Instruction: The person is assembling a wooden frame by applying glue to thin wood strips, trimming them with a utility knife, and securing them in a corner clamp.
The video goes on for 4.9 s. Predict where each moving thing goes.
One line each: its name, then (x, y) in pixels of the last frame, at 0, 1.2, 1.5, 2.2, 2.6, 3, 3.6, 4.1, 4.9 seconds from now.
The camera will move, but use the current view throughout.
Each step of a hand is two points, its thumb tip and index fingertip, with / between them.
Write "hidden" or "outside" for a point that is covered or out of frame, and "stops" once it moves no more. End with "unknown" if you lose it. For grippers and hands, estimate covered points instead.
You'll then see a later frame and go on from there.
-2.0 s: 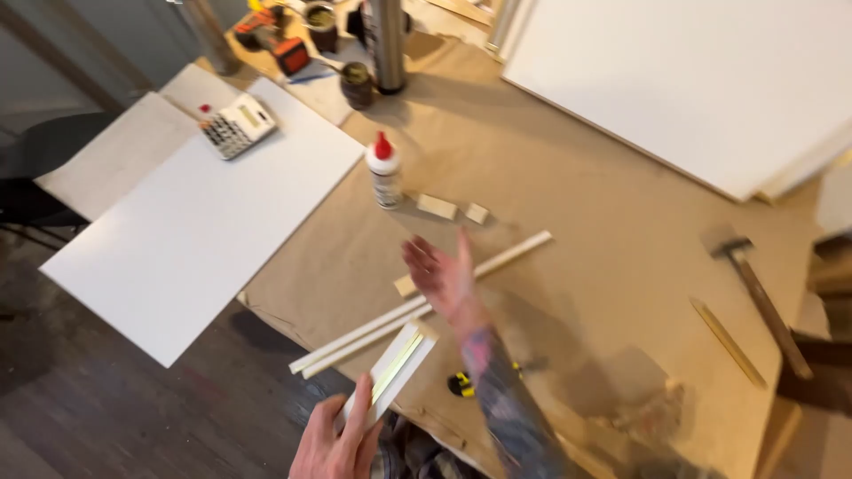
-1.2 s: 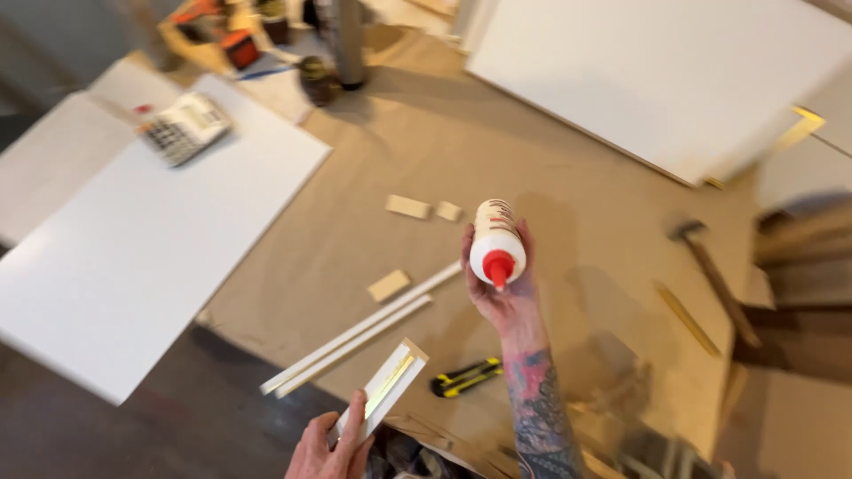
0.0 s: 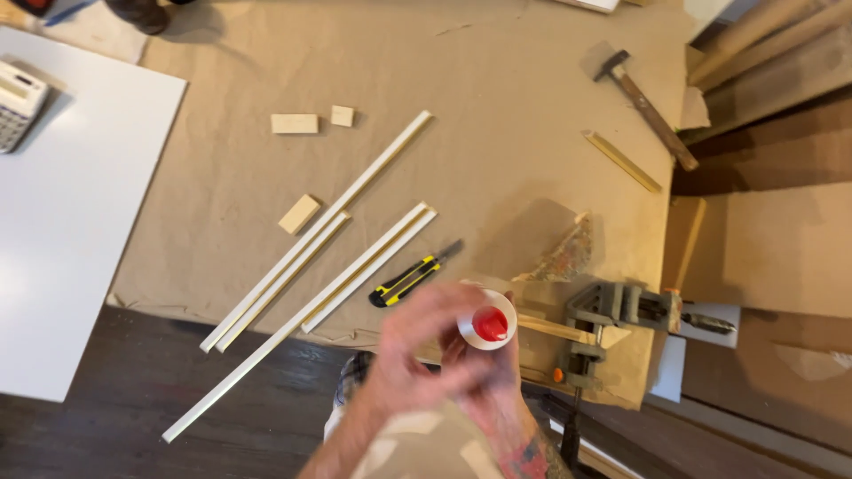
white glue bottle with red nozzle: (485, 323) (433, 318) (436, 315) stops
left hand: (488, 353)/(493, 315) (441, 324)/(444, 322) (396, 323)/(406, 315) (288, 421)/(277, 401) (460, 327)/(450, 316) (455, 323)/(456, 323) (385, 335)/(392, 360) (456, 325)/(455, 301) (386, 315)/(402, 267)
right hand: (502, 298)/(448, 303) (440, 340)/(447, 292) (436, 339)/(451, 289) (450, 351)/(458, 297) (435, 332)/(441, 308) (437, 329)/(441, 308) (440, 338)/(446, 308) (444, 323)/(441, 324) (492, 383)/(484, 359)

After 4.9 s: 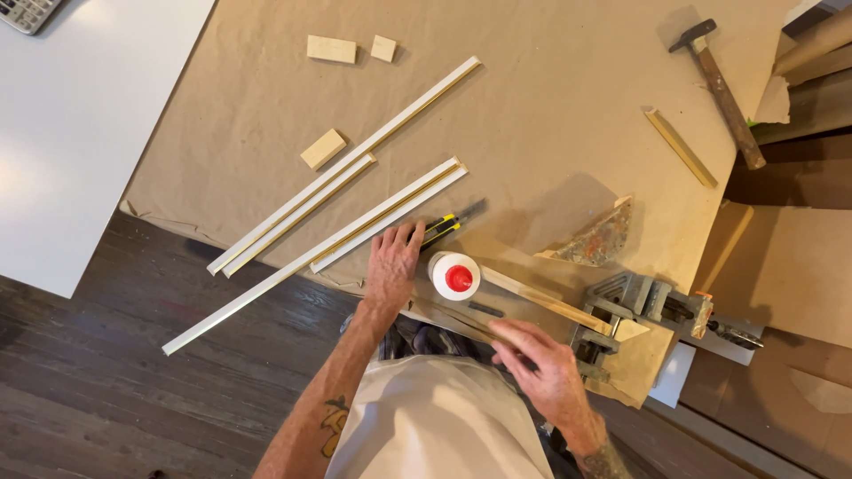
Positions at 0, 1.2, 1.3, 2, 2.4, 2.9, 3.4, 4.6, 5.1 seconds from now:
yellow and black utility knife: (437, 229) (626, 278) (622, 279) (592, 290) (602, 287) (546, 381) (560, 375) (592, 292) (595, 230)
left hand: (397, 268)/(421, 222) (477, 281)/(468, 273) (476, 280)/(468, 272) (478, 279)/(470, 272) (480, 285)/(477, 271) (479, 285)/(482, 273) (474, 285)/(477, 270) (472, 295)/(461, 269) (471, 287)/(455, 262)
right hand: (498, 353)/(493, 328) (502, 279)/(536, 258) (497, 279)/(532, 258) (486, 277)/(512, 256) (492, 281)/(520, 256) (505, 342)/(498, 316) (514, 335)/(514, 314) (482, 285)/(504, 263) (503, 275)/(521, 246)

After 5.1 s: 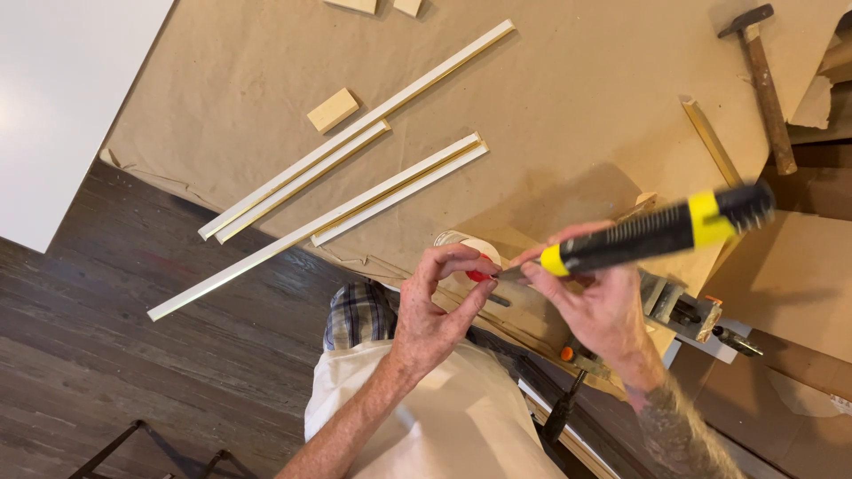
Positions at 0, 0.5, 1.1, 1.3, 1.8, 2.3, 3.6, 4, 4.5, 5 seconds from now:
yellow and black utility knife: (642, 236) (627, 212) (675, 234) (669, 238) (682, 265) (676, 266) (257, 73) stops
left hand: (495, 283)/(480, 255) (496, 282)/(471, 247) (497, 285)/(483, 244) (499, 283)/(493, 249) (409, 266)/(432, 244) (407, 341)/(409, 335) (89, 465)/(153, 357) outside/(170, 434) outside/(205, 461) (343, 256)/(374, 285)
right hand: (531, 274)/(555, 244) (532, 257)/(546, 229) (564, 262)/(586, 235) (554, 268)/(576, 240) (557, 289)/(584, 264) (529, 309)/(550, 280) outside outside/(35, 358) (107, 453)/(122, 357) (377, 356)/(369, 336)

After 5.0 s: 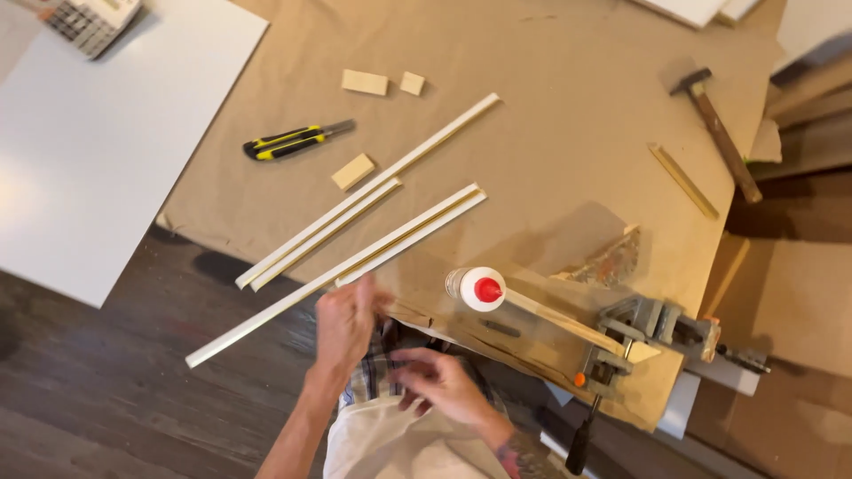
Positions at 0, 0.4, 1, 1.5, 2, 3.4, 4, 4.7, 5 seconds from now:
white glue bottle with red nozzle: (478, 287) (478, 287) (478, 287) (478, 287) (478, 287) (478, 287) (478, 287) (543, 265) (584, 256)
pair of white and gold frame strips: (373, 258) (371, 260) (361, 253) (334, 332) (371, 361) (381, 375) (303, 382) (310, 418) (327, 415)
left hand: (369, 276)/(395, 305) (440, 236)/(437, 207) (391, 240)/(394, 208) (359, 320)/(344, 283) (415, 360)/(402, 333) (424, 381)/(404, 356) (352, 376)/(326, 346) (358, 405)/(344, 371) (373, 406)/(358, 373)
right hand: (399, 374)/(390, 359) (439, 348)/(429, 365) (387, 289)/(404, 266) (376, 269)/(385, 248) (430, 321)/(444, 296) (431, 343)/(452, 326) (443, 348)/(409, 343) (574, 254)/(541, 237) (628, 252)/(597, 209)

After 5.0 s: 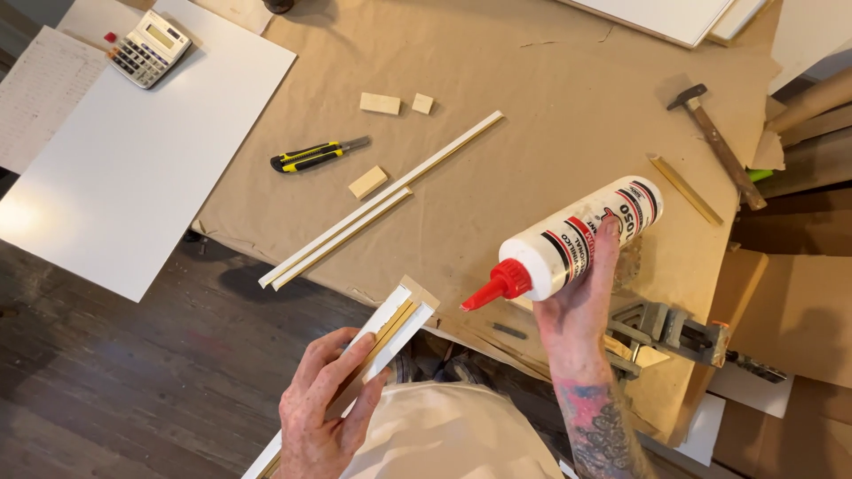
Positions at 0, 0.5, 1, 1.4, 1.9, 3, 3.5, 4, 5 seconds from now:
white glue bottle with red nozzle: (575, 241) (825, 154) (735, 170) (651, 95) (652, 99) (667, 103) (645, 47) (445, 108) (412, 102)
pair of white and gold frame strips: (339, 392) (345, 383) (332, 386) (348, 386) (353, 383) (361, 384) (348, 375) (287, 350) (330, 354)
left hand: (381, 374)/(368, 341) (392, 377)/(390, 337) (396, 367)/(398, 328) (417, 378)/(423, 335) (425, 378)/(431, 335) (434, 384)/(439, 338) (417, 375)/(422, 331) (340, 346)/(334, 307) (383, 366)/(392, 323)
right hand: (611, 231)/(587, 200) (807, 157)/(727, 97) (696, 196)/(728, 101) (728, 74)/(610, 44) (696, 65)/(609, 48) (710, 62)/(626, 33) (639, 21)/outside (430, 110)/(424, 105) (506, 278)/(454, 269)

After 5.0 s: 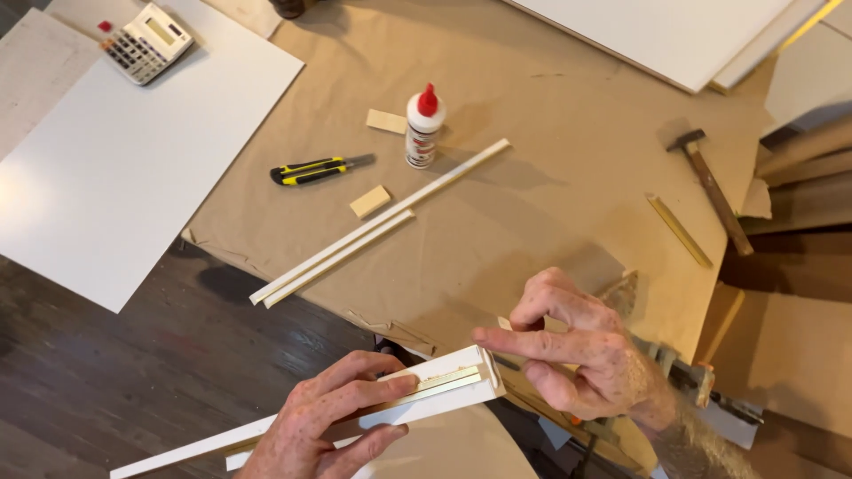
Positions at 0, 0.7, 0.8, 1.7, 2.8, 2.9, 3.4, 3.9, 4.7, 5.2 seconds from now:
pair of white and gold frame strips: (346, 415) (397, 459) (400, 462) (392, 475) (378, 466) (381, 467) (408, 477) outside (498, 459) (459, 450)
left hand: (400, 429)/(411, 383) outside/(476, 435) outside/(478, 438) outside/(473, 447) (446, 464)/(464, 421) (451, 468)/(467, 426) outside/(485, 439) outside/(525, 466) outside/(515, 447) (480, 467)/(491, 441)
right hand: (533, 345)/(482, 335) (612, 433)/(562, 435) (596, 411)/(568, 415) (606, 411)/(581, 415) outside/(546, 424) (630, 468)/(555, 399) outside/(591, 428) outside/(635, 455) (593, 327)/(596, 296) (595, 327)/(589, 292)

